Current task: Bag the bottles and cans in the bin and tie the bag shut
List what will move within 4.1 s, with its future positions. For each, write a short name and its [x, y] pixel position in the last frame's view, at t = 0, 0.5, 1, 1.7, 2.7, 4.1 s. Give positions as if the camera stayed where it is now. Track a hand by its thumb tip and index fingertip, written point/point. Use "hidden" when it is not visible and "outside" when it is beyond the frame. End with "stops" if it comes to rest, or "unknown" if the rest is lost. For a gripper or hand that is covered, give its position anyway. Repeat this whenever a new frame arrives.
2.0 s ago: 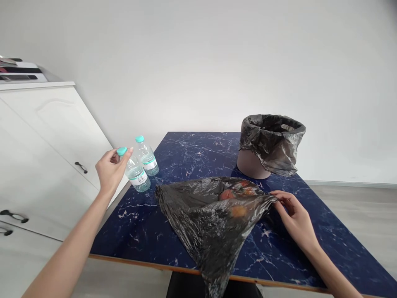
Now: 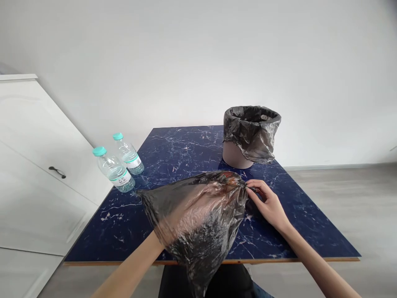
loose black plastic bag: [198, 217] [202, 221] [217, 222] [236, 223] [226, 221] [215, 233]
orange soda can: hidden hidden [151, 211] [118, 198] stops
left hand: [218, 210]/[226, 200] [206, 202]/[221, 191] [154, 219]/[145, 197] [126, 196]/[109, 191] [194, 225]/[198, 206] unknown

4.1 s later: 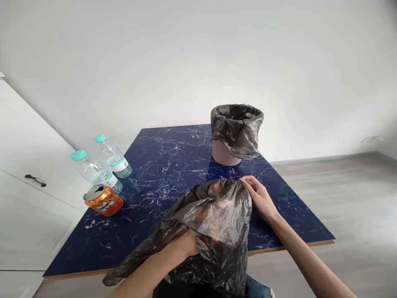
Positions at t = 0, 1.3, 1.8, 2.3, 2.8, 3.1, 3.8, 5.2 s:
loose black plastic bag: [205, 232] [211, 225] [229, 217] [238, 225] [238, 225] [234, 225] [234, 224] [206, 207]
orange soda can: hidden hidden [189, 234] [141, 187] [139, 182] [137, 183] [122, 176] hidden
right hand: [242, 180]/[240, 184] [245, 177]/[245, 184] [264, 173]/[264, 182] [266, 176]/[265, 178] [260, 178]/[264, 181] [262, 176]/[262, 179] [262, 176]/[261, 180] [253, 205]/[258, 191]

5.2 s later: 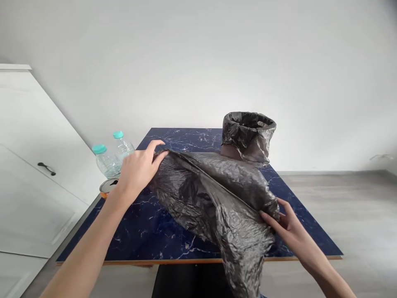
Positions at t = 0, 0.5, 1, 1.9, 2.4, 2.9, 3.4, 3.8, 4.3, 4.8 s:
loose black plastic bag: [217, 207] [208, 232] [212, 232] [214, 225] [204, 221] [204, 226] [202, 221] [201, 225] [205, 205] [203, 206]
left hand: [167, 153]/[163, 143] [186, 251]/[189, 240] [191, 200]/[183, 186] [185, 226]/[171, 204] [165, 202]/[159, 188] [202, 217]/[198, 191] [187, 214]/[193, 193] [145, 265]/[171, 241] [175, 177]/[174, 162] [198, 206]/[195, 188]
right hand: [264, 210]/[267, 198] [274, 221]/[268, 215] [238, 218]/[236, 204] [255, 214]/[256, 216] [268, 209]/[268, 202] [232, 242]/[231, 207] [231, 243]/[228, 208] [254, 259]/[229, 232] [249, 206]/[245, 201] [227, 214]/[224, 192]

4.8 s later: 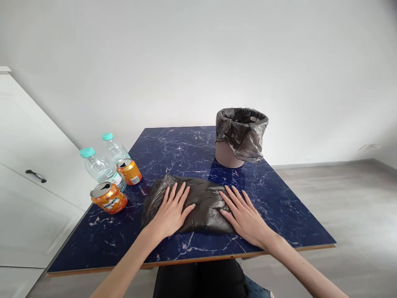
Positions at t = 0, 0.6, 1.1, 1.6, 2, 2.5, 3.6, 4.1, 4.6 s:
loose black plastic bag: [198, 205] [193, 204] [194, 207] [197, 216] [202, 221] [230, 206] [264, 198] [251, 211] [251, 211]
left hand: [193, 206]/[191, 187] [211, 202]/[211, 185] [169, 206]/[171, 188] [161, 252]/[167, 238] [139, 233]/[146, 224] [223, 213]/[229, 194] [192, 201]/[198, 187] [174, 225]/[178, 204] [173, 226]/[177, 205]
right hand: [223, 211]/[219, 190] [209, 210]/[205, 191] [218, 209]/[211, 191] [172, 271]/[168, 228] [202, 249]/[189, 225] [256, 195]/[269, 180] [241, 200]/[244, 184] [254, 172]/[254, 157] [231, 129]/[236, 130]

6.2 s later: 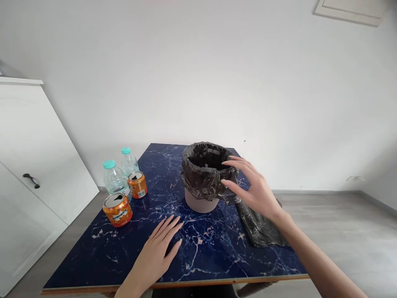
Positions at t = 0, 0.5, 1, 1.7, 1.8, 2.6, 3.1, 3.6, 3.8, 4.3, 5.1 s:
clear bottle with teal cap: [130, 165] [130, 165] [130, 165] [130, 165] [130, 165] [130, 165] [135, 152] [207, 135] [211, 148] [207, 166] [198, 174]
left hand: [179, 242]/[185, 223] [179, 242]/[185, 223] [180, 243]/[185, 223] [177, 241]/[182, 226] [172, 241]/[178, 228] [131, 150]/[122, 140] [134, 137]/[133, 132] [209, 122]/[205, 111] [213, 134]/[213, 127] [212, 157]/[211, 153] [121, 166]/[117, 164]
right hand: [225, 181]/[224, 164] [216, 180]/[216, 179] unknown

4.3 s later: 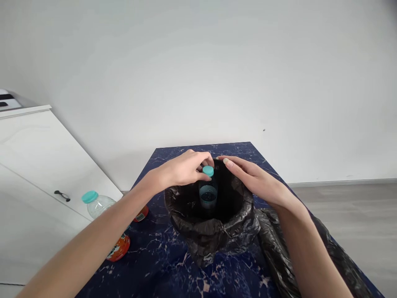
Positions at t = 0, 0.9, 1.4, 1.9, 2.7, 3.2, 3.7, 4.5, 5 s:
clear bottle with teal cap: [102, 209] [109, 216] [135, 201] [188, 169] [198, 186] stops
clear bottle with teal cap: [208, 190] [193, 211] stops
orange soda can: [119, 248] [119, 248] [119, 248] [119, 248] [119, 248] [119, 248] [119, 248] [119, 248] [107, 249]
orange soda can: [141, 214] [141, 214] [141, 214] [141, 214] [141, 214] [136, 209] [183, 188] [207, 223] [207, 223]
left hand: [212, 179]/[212, 170] [102, 201]/[102, 195] unknown
right hand: [224, 162]/[215, 158] [216, 183]/[208, 173] [228, 185]/[218, 186] [239, 157]/[233, 157] [221, 169]/[216, 164] [220, 174]/[215, 166] [222, 169]/[217, 162] [222, 172]/[215, 172] [232, 166]/[226, 164]

